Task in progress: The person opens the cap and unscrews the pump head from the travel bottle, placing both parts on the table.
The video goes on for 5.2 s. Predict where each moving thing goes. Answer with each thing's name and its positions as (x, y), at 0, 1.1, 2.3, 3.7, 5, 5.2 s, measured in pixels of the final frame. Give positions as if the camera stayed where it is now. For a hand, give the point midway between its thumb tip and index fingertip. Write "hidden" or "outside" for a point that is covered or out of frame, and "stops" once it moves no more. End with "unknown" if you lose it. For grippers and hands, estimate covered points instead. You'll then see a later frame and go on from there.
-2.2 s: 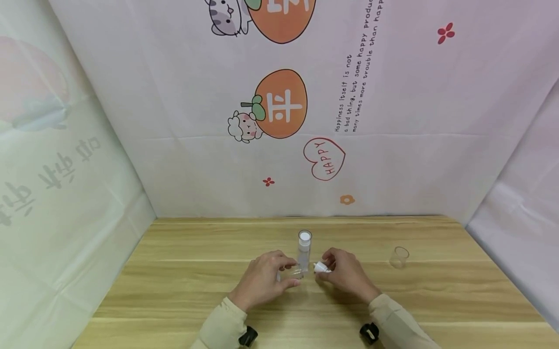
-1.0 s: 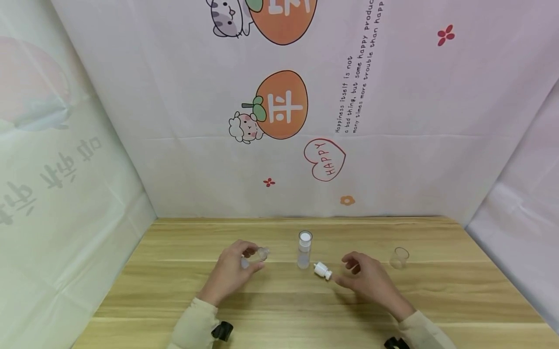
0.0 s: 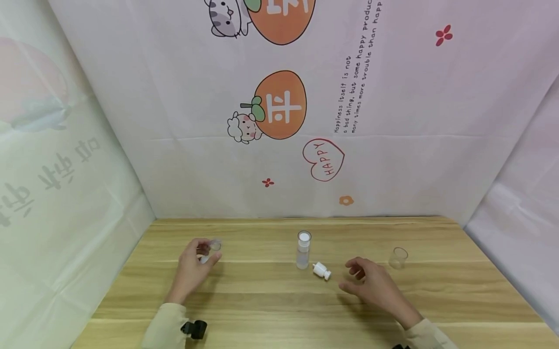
clear travel bottle: (211, 251) (188, 254) (185, 258) hidden (185, 257) (185, 257)
left hand: (221, 248) (193, 248) (189, 251) (222, 233) (294, 250) (300, 251)
right hand: (347, 277) (343, 282) (340, 285) (338, 281) (327, 280) (326, 281)

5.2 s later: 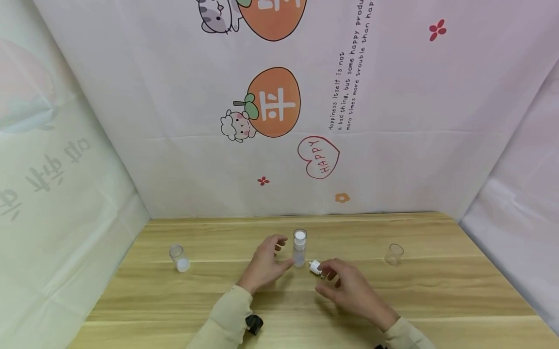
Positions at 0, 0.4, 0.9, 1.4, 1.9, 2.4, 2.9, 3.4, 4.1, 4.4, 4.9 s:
clear travel bottle: (299, 256) (299, 256) (299, 255) (299, 254) (293, 252) (284, 259) (285, 267) (287, 273) (290, 278) stops
white pump head: (300, 240) (299, 240) (300, 241) (300, 241) (301, 241) (301, 253) (304, 264) (307, 271) (310, 276) stops
clear plastic cap: (300, 238) (300, 237) (300, 238) (300, 238) (302, 239) (305, 253) (308, 264) (310, 271) (314, 275) stops
left hand: (296, 250) (303, 250) (307, 250) (308, 251) (305, 250) (299, 259) (297, 267) (297, 273) (299, 280) stops

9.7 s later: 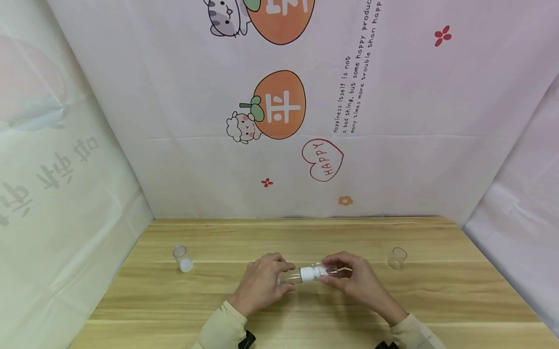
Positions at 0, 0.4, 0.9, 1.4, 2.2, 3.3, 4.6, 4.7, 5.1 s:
clear plastic cap: (328, 269) (334, 267) (342, 262) (350, 257) (353, 259) (356, 258) stops
right hand: (327, 272) (332, 270) (341, 262) (353, 257) (356, 258) (359, 258) (357, 254) (355, 255) (342, 264)

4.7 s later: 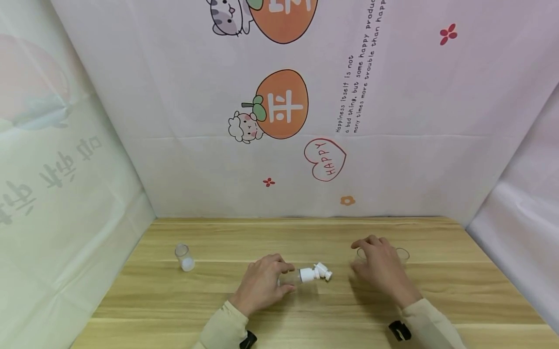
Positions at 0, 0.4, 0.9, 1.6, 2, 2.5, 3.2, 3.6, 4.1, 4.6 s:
right hand: (358, 255) (344, 264) (329, 274) (320, 278) (317, 280) stops

